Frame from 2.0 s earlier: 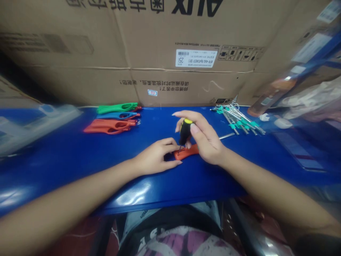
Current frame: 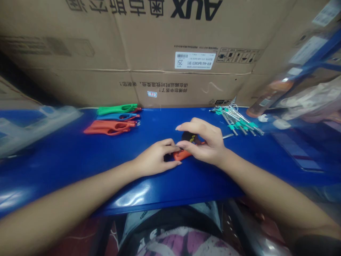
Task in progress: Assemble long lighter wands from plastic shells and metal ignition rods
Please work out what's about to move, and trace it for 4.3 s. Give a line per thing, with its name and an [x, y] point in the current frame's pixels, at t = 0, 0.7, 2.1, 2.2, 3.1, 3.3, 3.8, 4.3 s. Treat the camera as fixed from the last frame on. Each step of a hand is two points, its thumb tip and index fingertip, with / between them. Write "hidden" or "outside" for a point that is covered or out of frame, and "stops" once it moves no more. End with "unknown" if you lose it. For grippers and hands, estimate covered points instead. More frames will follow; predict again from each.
black and yellow screwdriver: [187, 138] [183, 135] [187, 136] [184, 138] [223, 93] [222, 98] hidden hidden
assembled orange lighter wand: [186, 153] [186, 153] [186, 152] [187, 152] [179, 133] [177, 121] [175, 111] [174, 109]
left hand: [179, 163]/[181, 156] [179, 162]/[182, 155] [180, 162]/[182, 153] [180, 162]/[183, 153] [164, 138]/[166, 134] [163, 126]/[164, 122] [162, 115]/[163, 111] [161, 111]/[161, 109]
right hand: [180, 143]/[175, 131] [182, 140]/[175, 121] [179, 139]/[176, 130] [184, 137]/[174, 129] [215, 98]/[228, 95] [219, 104]/[226, 98] [244, 119]/[243, 112] [245, 120]/[249, 116]

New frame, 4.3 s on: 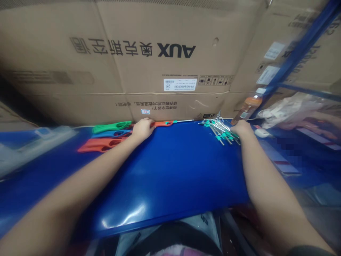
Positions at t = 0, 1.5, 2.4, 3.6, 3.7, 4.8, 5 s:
orange plastic shell half: [100, 146] [115, 142] [160, 161] [161, 153] [162, 152] [161, 156] [162, 157]
orange plastic shell half: [100, 144] [116, 141] [159, 163] [162, 156] [163, 156] [170, 174] [170, 174]
left hand: [154, 126]/[155, 124] [124, 146]/[123, 139] [164, 168]/[163, 162] [159, 160]/[159, 151] [159, 160]/[159, 152] [157, 159]/[164, 154] [159, 163]/[165, 156]
right hand: [231, 131]/[234, 127] [226, 116]/[224, 115] [168, 165]/[165, 162] [175, 154]/[174, 152] [176, 152]/[171, 149] [177, 163]/[171, 158] [178, 162]/[173, 160]

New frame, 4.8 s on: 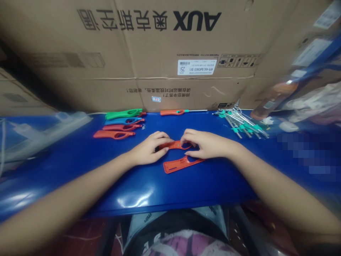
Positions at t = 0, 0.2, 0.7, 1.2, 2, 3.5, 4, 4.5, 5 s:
orange plastic shell half: [173, 145] [174, 146] [175, 146] [176, 143] [176, 140] stops
orange plastic shell half: [181, 164] [181, 164] [179, 158] [177, 154] [178, 152] stops
metal ignition rod with wires and teal collar: hidden hidden hidden hidden hidden hidden hidden [243, 118] [221, 120]
metal ignition rod with wires and teal collar: hidden hidden hidden hidden hidden [234, 134] [225, 133] stops
left hand: [168, 148]/[176, 143] [171, 152]/[177, 145] [166, 155]/[176, 149] [166, 150]/[175, 148] [167, 148]/[175, 144] [170, 157]/[181, 146] stops
right hand: [189, 153]/[183, 148] [190, 152]/[184, 150] [192, 151]/[191, 151] [190, 149]/[190, 149] [189, 141]/[189, 140] [216, 125]/[223, 130] [222, 122]/[221, 120] [224, 115]/[224, 113] [205, 119]/[205, 121]

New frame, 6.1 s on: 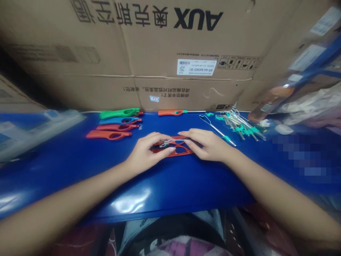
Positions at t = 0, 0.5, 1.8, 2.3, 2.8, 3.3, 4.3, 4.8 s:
metal ignition rod with wires and teal collar: [189, 142] [188, 142] [193, 141] [192, 148] [193, 144] [194, 145] [193, 152] [194, 152]
left hand: [174, 149]/[173, 142] [172, 151]/[174, 144] [173, 151]/[170, 152] [170, 146]/[166, 151] [171, 149]/[171, 144] [169, 145]/[171, 142] [169, 151]/[176, 148] [170, 151]/[177, 149]
right hand: [186, 144]/[178, 137] [185, 144]/[183, 145] [192, 145]/[190, 146] [191, 149]/[188, 152] [192, 146]/[185, 145] [194, 146]/[183, 148] [195, 153]/[198, 153] [196, 154]/[199, 154]

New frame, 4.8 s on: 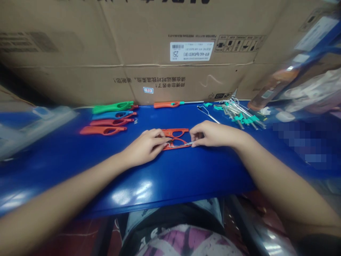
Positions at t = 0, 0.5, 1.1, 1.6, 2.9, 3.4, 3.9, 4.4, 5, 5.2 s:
metal ignition rod with wires and teal collar: [191, 144] [189, 145] [190, 149] [190, 148] [183, 150] [178, 149] [179, 148] [180, 149] stops
left hand: [166, 144]/[173, 142] [166, 145]/[173, 144] [168, 147]/[176, 146] [169, 147]/[177, 145] [168, 155]/[174, 144] stops
right hand: [193, 146]/[196, 145] [188, 146]/[194, 146] [188, 151]/[194, 147] [188, 149]/[193, 148] [182, 151]/[186, 152] [178, 146]/[175, 146] [179, 144]/[179, 147] [181, 144]/[182, 145] [183, 147]/[182, 149] [184, 151]/[180, 152]

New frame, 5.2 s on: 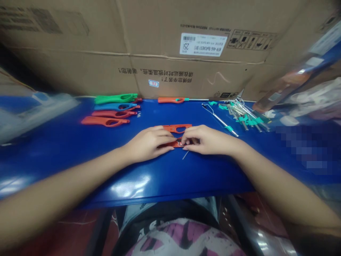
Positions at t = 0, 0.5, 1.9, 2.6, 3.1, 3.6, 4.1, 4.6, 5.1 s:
metal ignition rod with wires and teal collar: [184, 147] [184, 147] [188, 147] [184, 144] [183, 144] [209, 143] stops
small teal plastic trigger: hidden hidden hidden hidden hidden hidden [222, 111] [201, 122] [198, 116]
right hand: [187, 148]/[183, 148] [186, 146]/[181, 148] [194, 146]/[188, 147] [183, 141]/[185, 143] [183, 142]/[185, 144] [227, 111]/[227, 104] [223, 114]/[221, 111] [198, 126]/[199, 122] [198, 117]/[200, 118]

